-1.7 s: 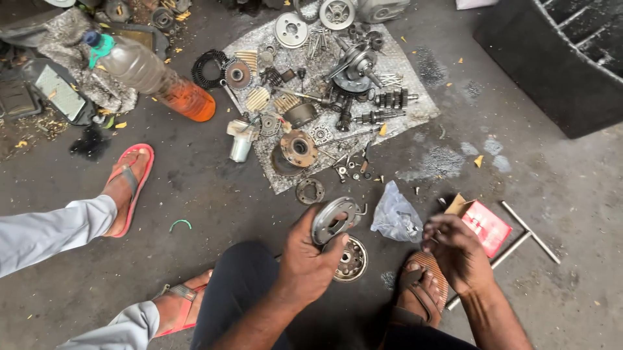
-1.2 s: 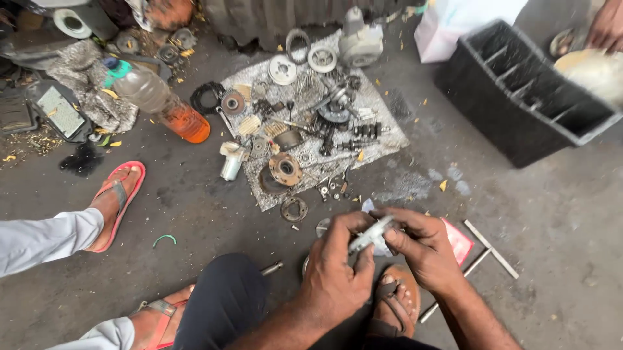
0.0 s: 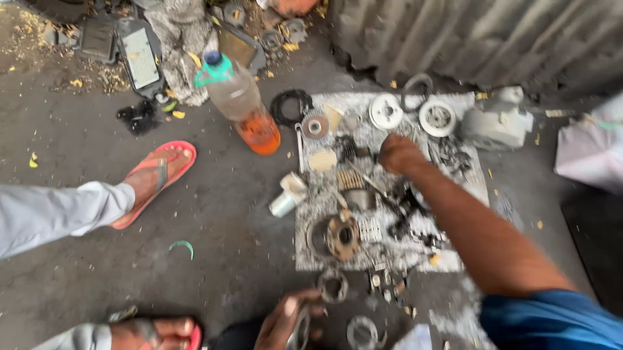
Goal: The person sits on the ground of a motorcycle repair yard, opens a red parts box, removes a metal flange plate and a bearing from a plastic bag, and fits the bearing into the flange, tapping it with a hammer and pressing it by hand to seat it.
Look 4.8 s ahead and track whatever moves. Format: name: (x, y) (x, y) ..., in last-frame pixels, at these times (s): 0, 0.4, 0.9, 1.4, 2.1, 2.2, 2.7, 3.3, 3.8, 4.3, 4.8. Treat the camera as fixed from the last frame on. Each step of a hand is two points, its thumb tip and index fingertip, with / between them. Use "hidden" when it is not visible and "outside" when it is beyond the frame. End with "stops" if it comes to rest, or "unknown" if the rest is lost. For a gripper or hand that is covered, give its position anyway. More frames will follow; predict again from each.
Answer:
round metal flange plate: (300, 329) (310, 334) (325, 342) outside outside outside outside outside outside outside outside
black dipstick with knob: hidden hidden (428, 171) outside outside outside outside outside outside outside outside
left hand: (292, 292)/(313, 295) (300, 322)/(303, 316) (308, 330)/(328, 302) outside outside outside outside outside outside outside outside
right hand: (385, 163)/(381, 163) (371, 159)/(382, 159) (422, 174)/(431, 173) outside outside outside outside outside outside outside outside

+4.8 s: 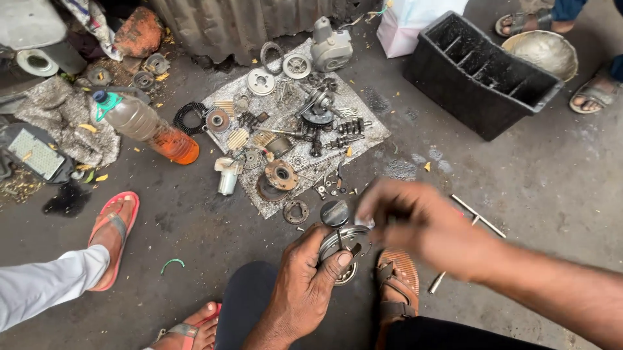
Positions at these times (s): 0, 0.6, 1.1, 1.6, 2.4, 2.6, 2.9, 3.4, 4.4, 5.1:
round metal flange plate: (346, 247) (332, 247) (329, 241) (320, 245) (345, 262) (343, 262) (333, 259) (332, 260) (334, 257) (332, 266)
black dipstick with knob: (337, 224) (317, 220) (307, 211) (288, 210) (299, 224) (295, 223) (292, 227) (297, 232) (312, 234) (320, 236)
left hand: (352, 249)/(344, 249) (335, 249)/(335, 247) (330, 244)/(329, 247) (319, 245)/(330, 239) (321, 272)/(342, 264) (318, 272)/(338, 265) (315, 269)/(333, 258) (318, 268)/(330, 261) (327, 269)/(331, 263) (333, 273)/(331, 268)
right hand: (384, 243)/(366, 225) (384, 233)/(370, 227) (372, 263)/(350, 257) (381, 237)/(374, 222) (371, 263)/(360, 256) (369, 264)/(358, 258) (362, 263)/(348, 264) (375, 272)/(346, 259) (346, 280)/(328, 262) (353, 267)/(331, 198)

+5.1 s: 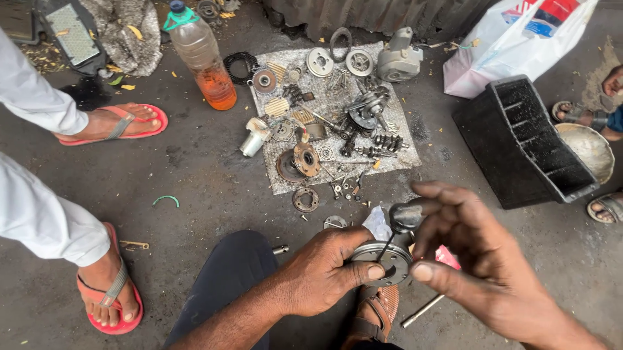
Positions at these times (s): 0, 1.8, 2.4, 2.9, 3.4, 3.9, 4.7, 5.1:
round metal flange plate: (381, 263) (352, 227) (339, 207) (344, 206) (352, 212) (366, 224) (356, 228) (354, 228)
black dipstick with knob: (395, 231) hidden (418, 227) (418, 222) stops
clear plastic bag of small parts: (378, 223) (378, 223) (378, 223) (392, 225) (397, 225) (394, 222) (381, 222) (379, 223)
left hand: (385, 271)/(374, 265) (353, 230)/(354, 227) (345, 222)/(342, 205) (345, 218)/(343, 219) (353, 220)/(351, 224) (359, 217)/(363, 235) (349, 219)/(352, 241) (347, 218)/(352, 240)
right hand: (415, 273)/(416, 199) outside/(544, 331) (408, 239)/(414, 232) (385, 264)/(382, 252) (384, 263)/(385, 256) (377, 260)/(378, 248) (371, 251)/(368, 242) (365, 253)/(368, 241)

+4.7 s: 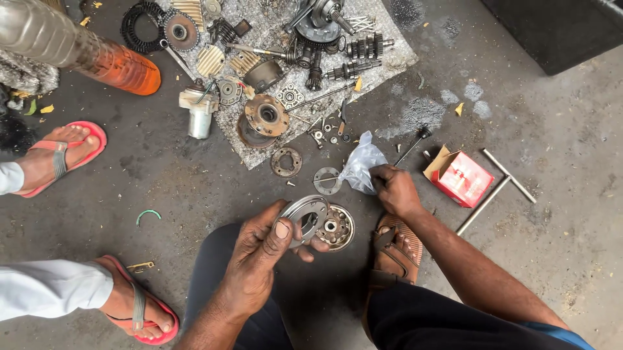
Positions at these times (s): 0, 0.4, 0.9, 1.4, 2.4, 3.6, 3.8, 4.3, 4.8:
round metal flange plate: (303, 222) (299, 223) (303, 224) (298, 225) (308, 221) (310, 227) (305, 225) (316, 223) (327, 219)
clear plastic bag of small parts: (362, 165) (360, 167) (357, 164) (369, 163) (373, 154) (371, 148) (377, 152) (382, 151) (395, 148)
left hand: (281, 224)/(308, 231) (278, 224)/(307, 231) (279, 224)/(302, 239) (277, 223)/(304, 232) (281, 219)/(299, 240) (279, 219)/(312, 219) (273, 214)/(308, 215) (297, 208)/(317, 223) (307, 206)/(327, 213)
right hand: (377, 181)/(371, 172) (371, 186)/(371, 170) (368, 188)/(365, 180) (377, 186)/(376, 177) (379, 180)/(378, 166) (375, 186)/(375, 177) (382, 190)/(374, 177) (378, 179)/(377, 170) (402, 171)/(399, 168)

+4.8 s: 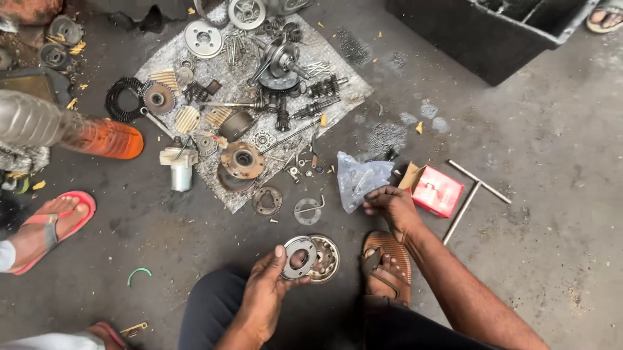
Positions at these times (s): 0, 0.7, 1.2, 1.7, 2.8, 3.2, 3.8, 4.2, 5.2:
round metal flange plate: (297, 258) (303, 257) (302, 256) (305, 263) (435, 194) (422, 195) (441, 193) stops
clear plastic bag of small parts: (361, 179) (357, 177) (354, 178) (347, 184) (347, 184) (347, 184) (363, 174) (368, 184) (359, 211)
left hand: (279, 247)/(301, 251) (279, 244)/(297, 260) (278, 245)/(300, 258) (288, 246)/(314, 248) unknown
right hand: (374, 199)/(371, 197) (363, 206)/(357, 197) (355, 209)/(344, 199) (342, 238)/(334, 233) (449, 196)/(449, 203) (438, 202)/(442, 201) (380, 207)/(364, 188) (396, 203)/(392, 195) (394, 231)/(392, 224)

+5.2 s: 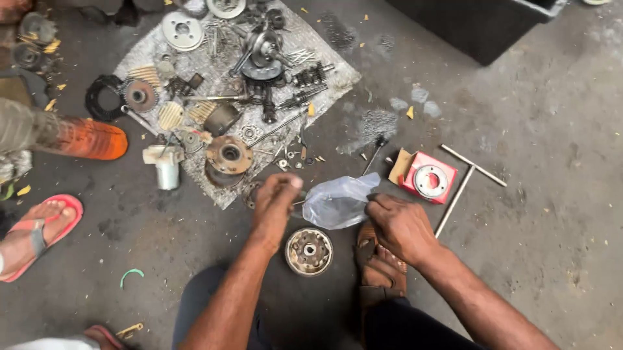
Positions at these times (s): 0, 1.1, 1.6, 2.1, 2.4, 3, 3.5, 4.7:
clear plastic bag of small parts: (339, 200) (338, 189) (352, 187) (361, 188) (356, 188) (347, 202) (337, 225) (307, 232)
left hand: (305, 187)/(301, 178) (293, 186)/(311, 184) (307, 181)/(325, 178) (321, 182)/(337, 177) (320, 180)/(336, 176) (320, 196)/(311, 176) (311, 192)/(312, 188) (274, 196)/(280, 200)
right hand: (378, 219)/(376, 212) (392, 195)/(388, 184) (384, 188)/(364, 175) (378, 172)/(364, 169) (375, 179)/(364, 170) (354, 191)/(348, 188) (340, 211)/(329, 204) (351, 206)/(329, 205)

